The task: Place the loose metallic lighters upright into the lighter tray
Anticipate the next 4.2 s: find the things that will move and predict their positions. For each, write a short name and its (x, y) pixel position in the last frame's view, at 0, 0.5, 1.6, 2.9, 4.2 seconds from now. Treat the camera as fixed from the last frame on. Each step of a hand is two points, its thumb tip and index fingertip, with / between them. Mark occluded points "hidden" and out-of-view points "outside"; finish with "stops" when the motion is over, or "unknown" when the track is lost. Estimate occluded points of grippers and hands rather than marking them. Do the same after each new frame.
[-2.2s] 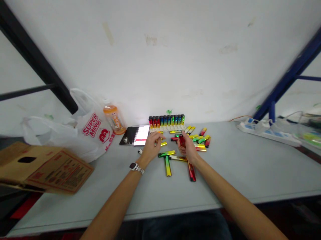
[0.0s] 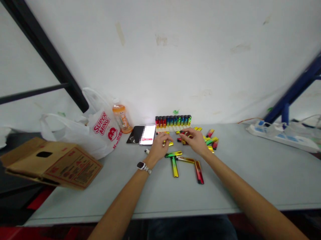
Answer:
red and gold metallic lighter: (188, 135) (167, 122) (169, 121) stops
red and gold metallic lighter: (181, 140) (181, 140) (181, 140) (173, 142) (173, 144)
left hand: (168, 140)/(173, 142) (167, 141)/(173, 144) (167, 141)/(172, 143) (181, 141)/(176, 147) (182, 141)/(174, 150)
right hand: (180, 135)/(181, 133) (168, 122)/(168, 121) (180, 140)/(179, 137) (187, 135)/(187, 140) (184, 141)/(185, 146)

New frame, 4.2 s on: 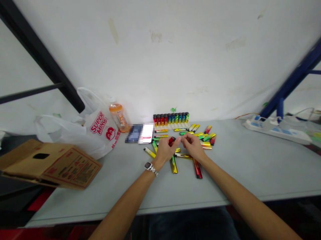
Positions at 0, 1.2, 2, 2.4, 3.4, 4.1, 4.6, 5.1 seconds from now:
red and gold metallic lighter: (171, 141) (168, 132) (170, 120) stops
left hand: (179, 138)/(172, 147) (174, 130)/(174, 132) (172, 119)/(172, 117) (173, 118)/(173, 117) (171, 126)/(174, 124) (173, 137)/(176, 136) (177, 140)/(181, 139) (177, 140)/(181, 139)
right hand: (181, 138)/(183, 142) (180, 139)/(181, 143) (178, 141)/(179, 146) (178, 142)/(179, 147) (186, 139)/(185, 138) (189, 124)/(186, 130) (191, 129)/(189, 138) (190, 128)/(186, 141)

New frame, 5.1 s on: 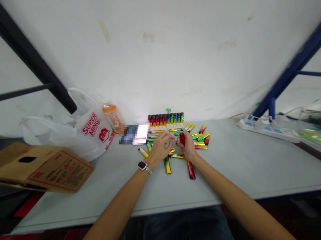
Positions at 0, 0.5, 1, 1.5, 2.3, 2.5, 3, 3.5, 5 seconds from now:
red and gold metallic lighter: (182, 139) (182, 139) (179, 139) (176, 133) (168, 120) stops
red and gold metallic lighter: (203, 129) (203, 129) (203, 129) (203, 129) (203, 129) (203, 129) (204, 130) (206, 130) (174, 135)
left hand: (171, 141)/(175, 140) (171, 141)/(175, 140) (173, 138)/(174, 137) (176, 130)/(175, 130) (170, 118)/(171, 118) (169, 116)/(170, 119) (177, 119)/(178, 120) (197, 132)/(198, 132) (180, 134)/(178, 138)
right hand: (184, 128)/(180, 141) (182, 131)/(180, 142) (181, 130)/(177, 142) (175, 135)/(174, 132) (180, 130)/(179, 133) (181, 130)/(180, 134) (201, 128)/(198, 129) (201, 128)/(207, 130) (182, 130)/(181, 135)

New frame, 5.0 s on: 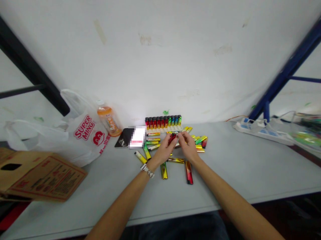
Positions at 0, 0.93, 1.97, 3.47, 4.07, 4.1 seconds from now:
red and gold metallic lighter: (172, 139) (169, 141) (167, 142) (168, 122) stops
red and gold metallic lighter: (189, 172) (189, 172) (189, 172) (189, 172) (189, 162) (188, 160)
left hand: (178, 138)/(176, 142) (169, 133)/(173, 145) unknown
right hand: (179, 134)/(178, 139) (179, 136)/(176, 144) (171, 140)/(172, 139) (170, 126)/(170, 117) (180, 140)/(179, 135) (180, 138)/(179, 134)

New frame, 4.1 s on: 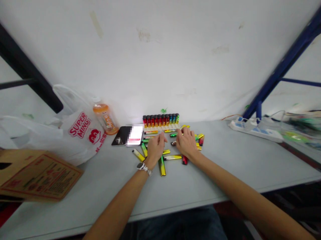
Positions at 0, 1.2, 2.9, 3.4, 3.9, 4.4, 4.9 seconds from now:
red and gold metallic lighter: (185, 157) (173, 137) hidden (166, 140) (165, 141) (175, 121) (170, 120)
left hand: (163, 133)/(166, 143) (166, 131)/(171, 135) unknown
right hand: (178, 136)/(176, 132) (170, 140)/(171, 143) (175, 134)/(176, 146) (175, 135)/(175, 145) (167, 139)/(168, 137) (174, 124)/(175, 121) (170, 119)/(169, 119)

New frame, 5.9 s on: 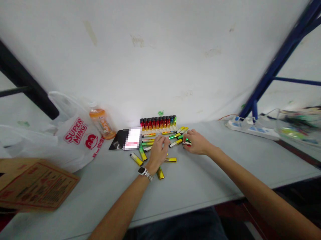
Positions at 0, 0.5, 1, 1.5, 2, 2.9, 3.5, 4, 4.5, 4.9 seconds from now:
red and gold metallic lighter: (187, 145) (182, 142) (161, 140) (160, 143) (160, 144) (165, 145) (166, 144) (171, 121) stops
left hand: (168, 138)/(170, 144) (167, 137)/(171, 142) (167, 136)/(169, 144) (167, 141)/(164, 147) (168, 139)/(163, 148) (165, 137)/(165, 150) (161, 135)/(166, 143) stops
right hand: (185, 146)/(184, 143) (178, 145)/(181, 146) (167, 142)/(166, 139) (172, 144)/(171, 146) (172, 145)/(171, 146) (169, 150)/(165, 138) (171, 146)/(171, 142) (170, 119)/(172, 120) stops

